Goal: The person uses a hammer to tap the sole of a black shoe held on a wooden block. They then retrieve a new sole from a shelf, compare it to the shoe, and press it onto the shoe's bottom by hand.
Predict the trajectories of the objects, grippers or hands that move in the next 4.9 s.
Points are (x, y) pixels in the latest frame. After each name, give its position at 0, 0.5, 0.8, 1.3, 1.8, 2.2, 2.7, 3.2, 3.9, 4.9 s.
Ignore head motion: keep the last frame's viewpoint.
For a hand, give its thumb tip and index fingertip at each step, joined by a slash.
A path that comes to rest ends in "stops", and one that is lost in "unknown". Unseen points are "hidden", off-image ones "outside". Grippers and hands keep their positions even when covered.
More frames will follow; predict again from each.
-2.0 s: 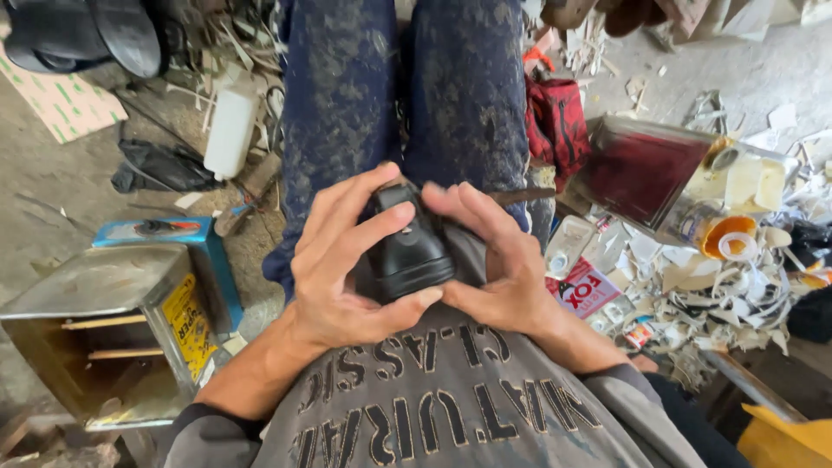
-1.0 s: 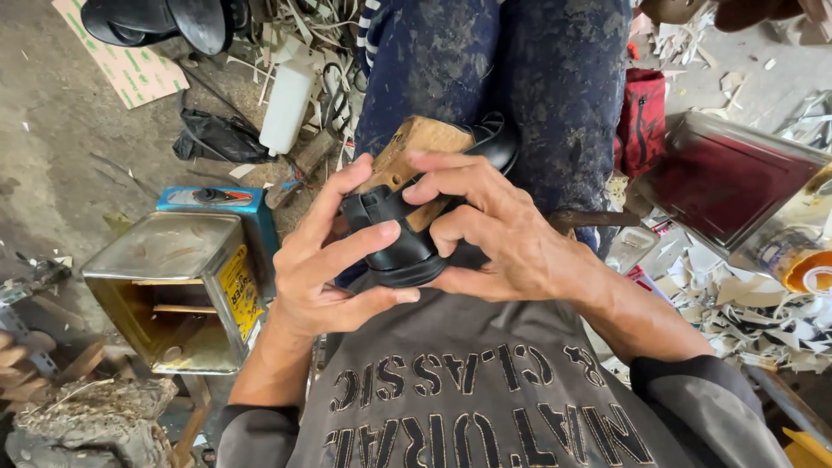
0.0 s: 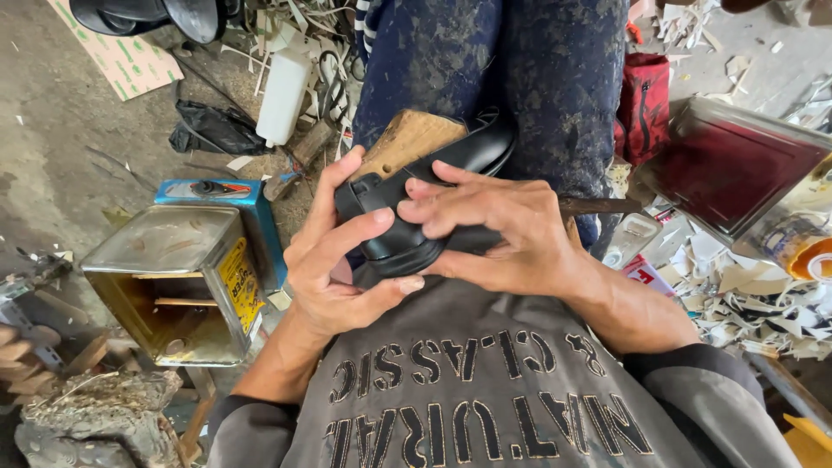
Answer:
black leather shoe on wooden last: (422, 185) (408, 182) (468, 72) (478, 76) (479, 75) (478, 75) (484, 65) (478, 67) (472, 71) (482, 75)
left hand: (417, 271)/(385, 214) (386, 255)/(354, 208) (362, 161)/(342, 96) (437, 149)/(407, 70) (437, 156)/(408, 78) (430, 144)/(403, 80) (483, 133)/(478, 24) (488, 123)/(485, 25) (492, 115)/(478, 32) (535, 105)/(546, 29)
right hand: (420, 270)/(430, 224) (390, 261)/(407, 152) (536, 156)/(632, 35) (493, 137)/(526, 78) (426, 131)/(454, 120) (452, 133)/(410, 7) (548, 122)/(598, 57) (505, 104)/(543, 93) (495, 100)/(537, 41) (536, 103)/(583, 82)

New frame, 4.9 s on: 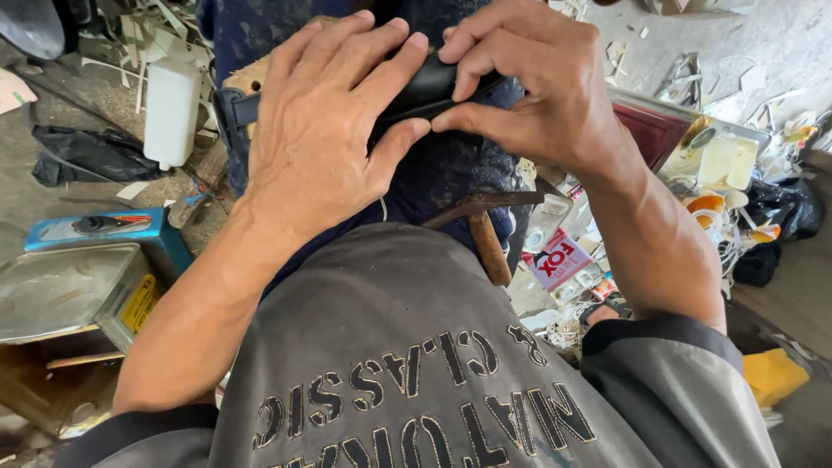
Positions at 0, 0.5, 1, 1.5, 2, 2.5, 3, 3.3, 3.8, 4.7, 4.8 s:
black leather shoe on wooden last: (364, 94) (372, 89) (379, 83) (394, 80) (403, 68) (435, 57) (429, 69) (400, 74) (377, 84) (306, 195) (310, 190)
left hand: (425, 119)/(420, 43) (450, 123)/(440, 29) (472, 113)/(456, 30) (471, 100)/(458, 38) (503, 95)/(477, 20) (528, 75)/(495, 25) (523, 92)/(496, 34) (421, 134)/(388, 26) (403, 146)/(390, 38) (329, 271)/(257, 234) (327, 271)/(259, 234)
right hand: (423, 119)/(465, 95) (460, 127)/(484, 13) (474, 102)/(507, 84) (471, 107)/(502, 66) (517, 113)/outside (527, 81)/(538, 67) (527, 110)/outside (521, 108)/outside (477, 127)/outside (350, 270)/(367, 208) (342, 280)/(367, 228)

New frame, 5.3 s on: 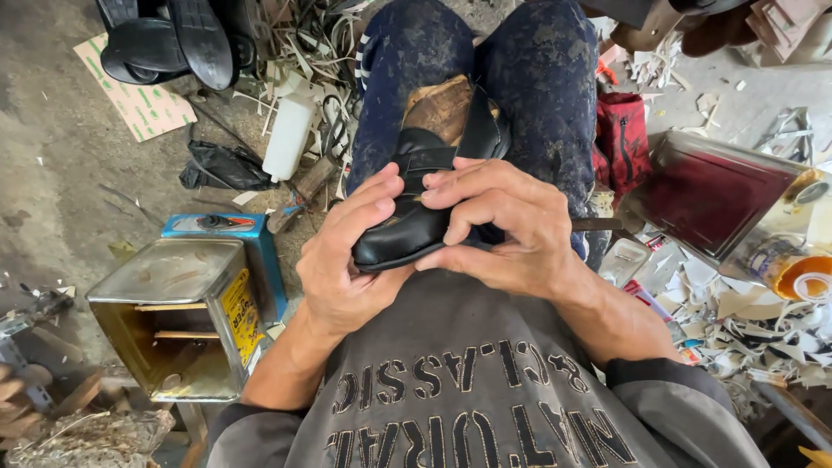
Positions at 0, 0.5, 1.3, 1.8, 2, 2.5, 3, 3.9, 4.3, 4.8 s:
black leather shoe on wooden last: (429, 177) (427, 174) (438, 139) (431, 141) (431, 142) (439, 132) (446, 133) (459, 128) stops
left hand: (423, 250)/(385, 207) (410, 263)/(358, 217) (409, 203)/(388, 160) (402, 201)/(390, 162) (402, 199)/(390, 163) (427, 188)/(407, 142) (427, 182)/(414, 143) (450, 175)/(429, 127) (459, 175)/(434, 126) (460, 173)/(436, 123)
right hand: (419, 265)/(449, 238) (410, 274)/(421, 198) (423, 196)/(440, 167) (408, 198)/(426, 184) (403, 201)/(425, 174) (451, 185)/(463, 146) (431, 180)/(455, 170) (493, 169)/(516, 107) (465, 173)/(481, 140) (465, 164)/(479, 137)

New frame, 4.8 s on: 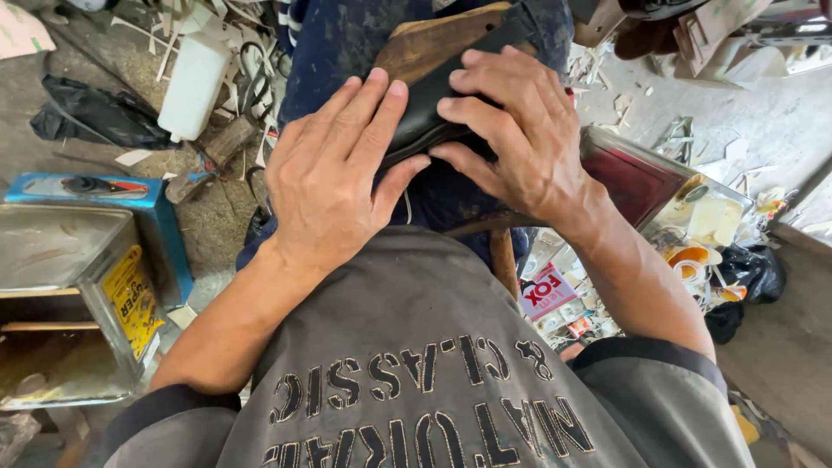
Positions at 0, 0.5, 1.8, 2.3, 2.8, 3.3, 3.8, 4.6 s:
black leather shoe on wooden last: (435, 96) (437, 97) (432, 114) (452, 98) (433, 105) (441, 114) (442, 111) (455, 138)
left hand: (426, 152)/(401, 88) (426, 155)/(404, 89) (421, 169)/(413, 112) (426, 162)/(418, 109) (414, 163)/(409, 114) (425, 171)/(416, 122) (423, 168)/(400, 107) (433, 186)/(415, 135)
right hand: (433, 142)/(451, 112) (431, 124)/(456, 140) (430, 124)/(463, 132) (511, 125)/(532, 70) (424, 158)/(448, 150) (421, 124)/(448, 110) (509, 150)/(546, 104) (454, 118)/(488, 118)

